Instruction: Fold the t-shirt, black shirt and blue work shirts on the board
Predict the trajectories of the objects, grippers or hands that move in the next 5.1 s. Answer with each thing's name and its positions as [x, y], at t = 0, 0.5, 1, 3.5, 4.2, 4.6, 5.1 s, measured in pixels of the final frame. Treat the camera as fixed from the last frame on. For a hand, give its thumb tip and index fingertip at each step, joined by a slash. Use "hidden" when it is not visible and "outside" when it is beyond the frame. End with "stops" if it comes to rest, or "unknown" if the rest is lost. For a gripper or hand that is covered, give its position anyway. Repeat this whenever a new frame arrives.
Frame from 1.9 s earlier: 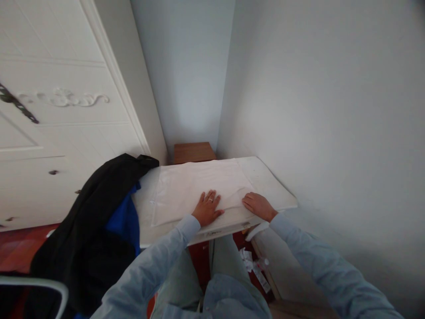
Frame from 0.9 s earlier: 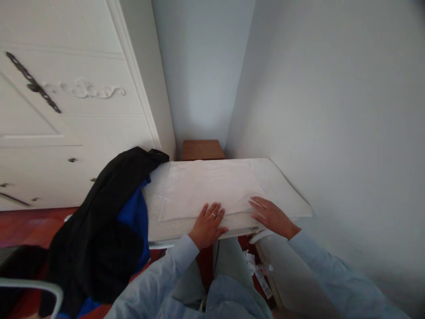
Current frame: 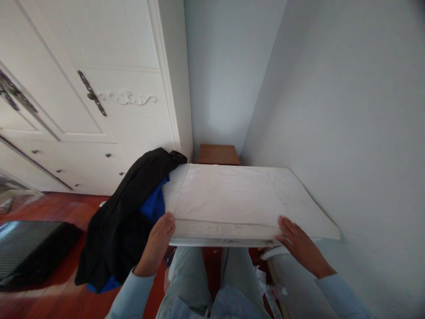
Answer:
white t-shirt: [228, 195] [235, 198] [234, 198] [283, 212] [285, 204] stops
left hand: [170, 220]/[172, 213] [185, 210]/[185, 208] [181, 208]/[183, 206] [252, 161]/[248, 154] [272, 211]/[269, 196] [265, 252]/[261, 244] [271, 245]/[265, 257]
right hand: [278, 237]/[275, 221] [300, 239]/[297, 235] [299, 219]/[298, 220] [331, 249]/[331, 250] [324, 265]/[329, 268] [304, 223]/[304, 217] [290, 220]/[288, 211]

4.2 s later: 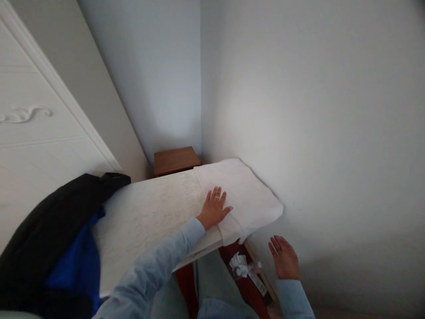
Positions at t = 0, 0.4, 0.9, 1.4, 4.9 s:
white t-shirt: [238, 197] [236, 197] [236, 197] [236, 197] [253, 184]
black shirt: [46, 230] [46, 230] [46, 230] [46, 230] [144, 235]
left hand: [229, 207]/[224, 193] [229, 252]/[226, 245] [232, 243]/[230, 257] [227, 248]/[228, 254] outside
right hand: [276, 237]/[280, 237] [254, 210]/[254, 203] [246, 208]/[244, 200] [250, 206]/[247, 196] [270, 106]/[274, 104]

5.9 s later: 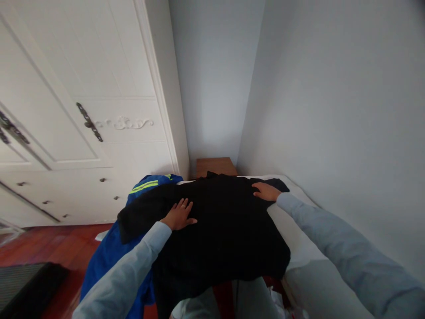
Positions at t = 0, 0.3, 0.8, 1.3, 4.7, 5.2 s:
black shirt: [219, 232] [216, 229] [217, 223] [219, 227] [226, 233] [226, 234]
left hand: [197, 219]/[193, 203] [207, 211]/[204, 197] [207, 211]/[204, 201] [204, 209]/[204, 202] [228, 220]/[224, 207] unknown
right hand: [253, 193]/[248, 187] [227, 185]/[222, 177] [216, 182]/[211, 180] [218, 179]/[216, 179] [296, 211]/[295, 209] [278, 276]/[277, 261]

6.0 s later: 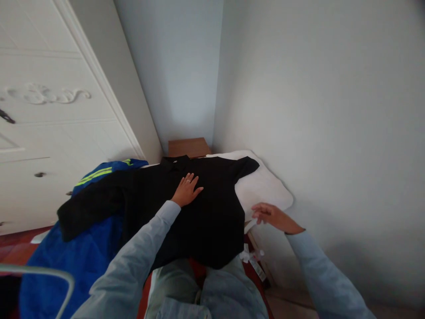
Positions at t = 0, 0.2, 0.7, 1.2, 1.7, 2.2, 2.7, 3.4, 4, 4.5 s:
right hand: [254, 215]/[252, 211] [249, 174]/[250, 172] [246, 159]/[248, 157] [260, 169]/[261, 170] [265, 177]/[267, 177] [247, 160]/[250, 160] [253, 156]/[253, 156] [252, 153]/[251, 153] [252, 166]/[260, 164] unknown

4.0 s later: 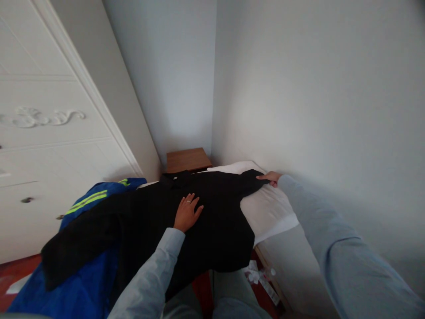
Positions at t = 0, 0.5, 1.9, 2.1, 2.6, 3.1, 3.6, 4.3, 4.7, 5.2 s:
black shirt: [196, 230] hidden [197, 236] [195, 240] stops
left hand: [202, 206]/[199, 198] [205, 208]/[200, 197] [210, 215]/[213, 208] [208, 218]/[206, 219] [195, 219]/[196, 207] [202, 229]/[200, 211] [197, 222]/[196, 214] [194, 219]/[191, 209] [192, 218]/[189, 209] [196, 220]/[191, 210]

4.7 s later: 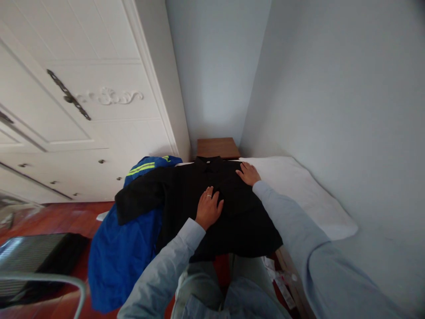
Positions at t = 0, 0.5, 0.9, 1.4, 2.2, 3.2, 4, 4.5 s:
black shirt: [222, 220] [222, 220] [217, 219] [216, 225] [204, 237] [216, 222] [213, 225] [207, 221]
left hand: [221, 200]/[218, 192] [225, 203]/[220, 193] [148, 184]/[144, 179] [128, 183]/[125, 182] [172, 201]/[167, 180] [165, 236]/[160, 234] [164, 271]/[166, 276] [166, 207]/[165, 205]

